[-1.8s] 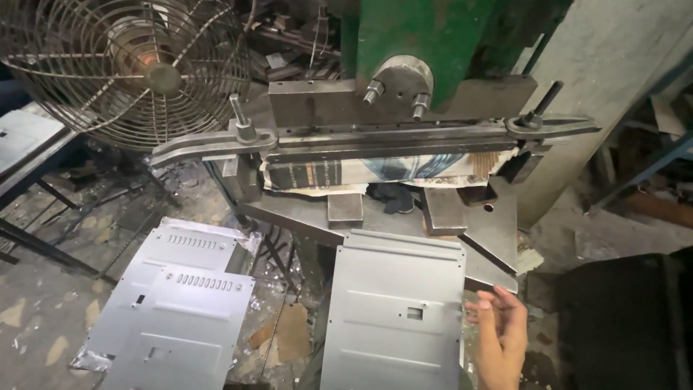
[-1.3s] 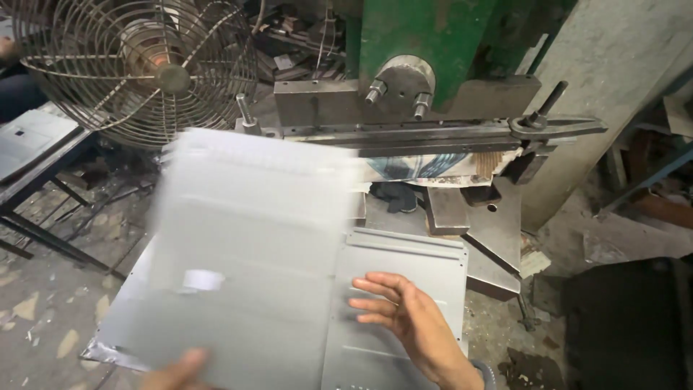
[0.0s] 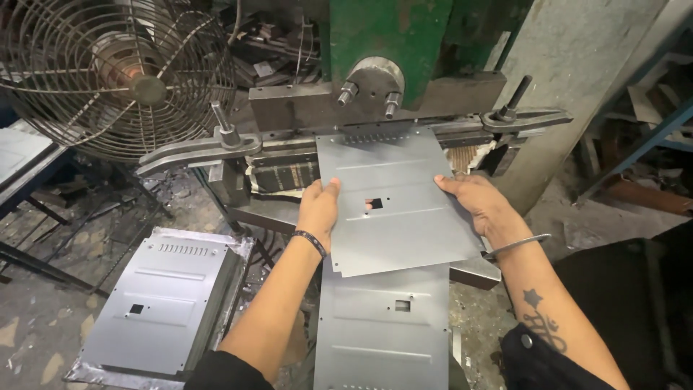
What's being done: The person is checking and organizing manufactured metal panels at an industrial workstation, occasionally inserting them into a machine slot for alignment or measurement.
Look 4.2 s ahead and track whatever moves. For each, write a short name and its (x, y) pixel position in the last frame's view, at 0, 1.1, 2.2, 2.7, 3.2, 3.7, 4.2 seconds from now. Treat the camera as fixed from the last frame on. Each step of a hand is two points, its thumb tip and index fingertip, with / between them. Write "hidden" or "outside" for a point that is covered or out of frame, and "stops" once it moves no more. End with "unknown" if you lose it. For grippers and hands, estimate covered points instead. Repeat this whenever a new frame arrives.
grey vented metal panel: (392, 200) (391, 204) (385, 219) (395, 202) (395, 202) (394, 211) (387, 313)
left hand: (337, 179)/(351, 181) (337, 187)/(345, 187) (349, 196)/(304, 167) (344, 179)/(345, 186) (345, 178)/(348, 184) (346, 186)/(346, 188) (342, 301)/(303, 278)
right hand: (438, 177)/(436, 187) (434, 184)/(428, 191) (443, 213)/(430, 221) (450, 196)/(440, 207) (451, 196)/(439, 207) (447, 193)/(440, 197) (422, 327)/(467, 298)

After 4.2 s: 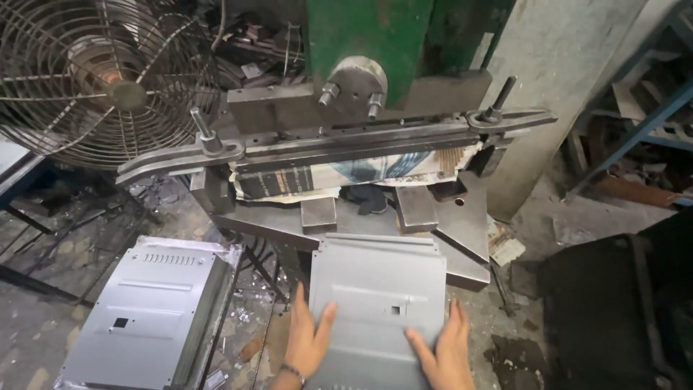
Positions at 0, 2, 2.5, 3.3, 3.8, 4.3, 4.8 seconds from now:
grey vented metal panel: (143, 315) (188, 269) (377, 206) (382, 208) (383, 207) (377, 212) (311, 296)
left hand: (332, 308)/(292, 285) (199, 347)/(173, 314) (378, 256)/(379, 244) (320, 182)/(329, 192) (321, 181)/(329, 189) (319, 188)/(328, 193) (364, 215)/(337, 238)
right hand: (412, 333)/(456, 302) (396, 289)/(380, 281) (425, 189)/(418, 194) (427, 186)/(428, 192) (427, 187)/(426, 193) (422, 192)/(418, 198) (435, 257)/(397, 269)

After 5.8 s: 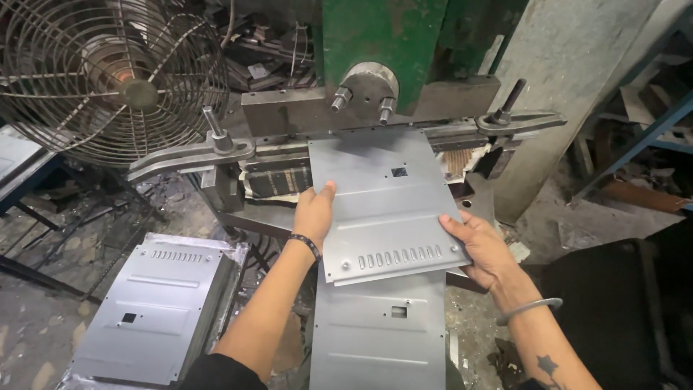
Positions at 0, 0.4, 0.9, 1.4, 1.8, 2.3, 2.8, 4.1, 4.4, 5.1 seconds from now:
grey vented metal panel: (384, 206) (382, 209) (385, 240) (378, 322) (377, 320) (384, 346) (386, 371) hidden outside outside
left hand: (330, 182)/(337, 192) (330, 183)/(339, 188) (330, 237)/(324, 223) (333, 293)/(320, 279) (340, 273)/(326, 263) (321, 342)/(308, 331) (299, 333)/(308, 321) unknown
right hand: (444, 216)/(430, 215) (442, 219)/(431, 219) (442, 273)/(445, 265) (421, 343)/(454, 307) (416, 294)/(446, 276) (444, 324)/(442, 307) (452, 381)/(448, 330) unknown

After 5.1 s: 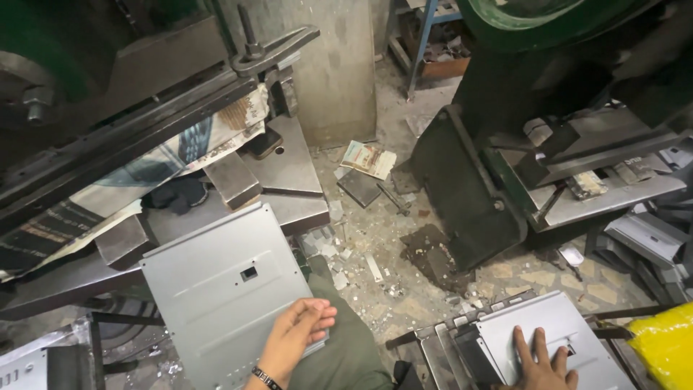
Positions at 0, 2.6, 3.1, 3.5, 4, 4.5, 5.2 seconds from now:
stack of grey metal panels: (230, 298) (224, 304) (222, 306) (206, 312) (201, 317) (183, 327) (196, 344)
left hand: (314, 304)/(326, 306) (186, 272)/(176, 270) (189, 265)/(169, 260) (185, 284)/(153, 267) (182, 290)/(149, 270) (179, 310)/(137, 296) (146, 319)/(150, 297)

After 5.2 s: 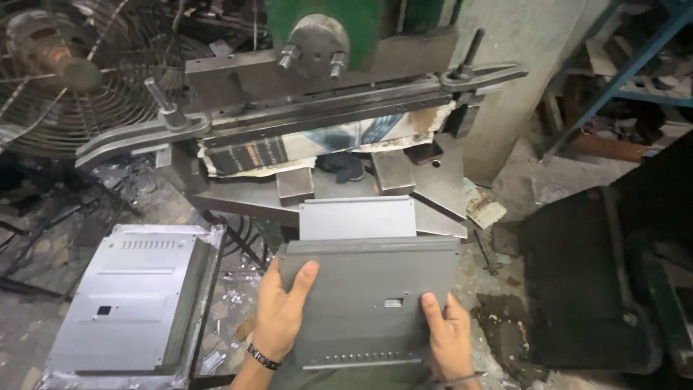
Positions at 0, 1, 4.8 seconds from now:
stack of grey metal panels: (366, 307) outside hidden
grey vented metal panel: (128, 303) (128, 303) (236, 259)
right hand: (428, 297)/(419, 288) outside unknown

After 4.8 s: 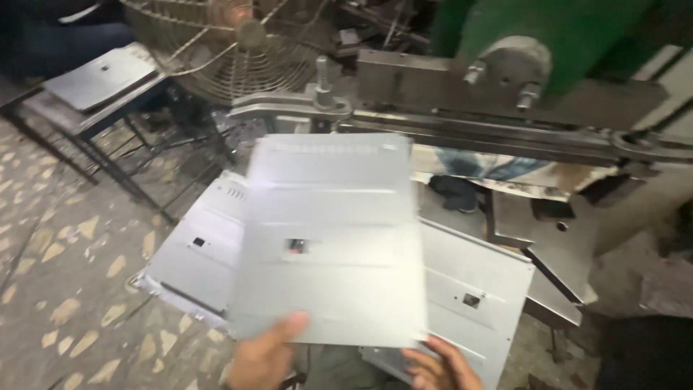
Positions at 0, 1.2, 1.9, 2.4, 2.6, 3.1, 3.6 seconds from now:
grey vented metal panel: (328, 238) (490, 199) (486, 201) (470, 212) (457, 253) (428, 250) (476, 200)
left hand: (297, 317)/(289, 277) (441, 173)/(448, 171) (442, 175)/(451, 172) (424, 185)/(426, 193) (432, 165)/(413, 200) (492, 231)/(480, 183) (434, 163)/(428, 162)

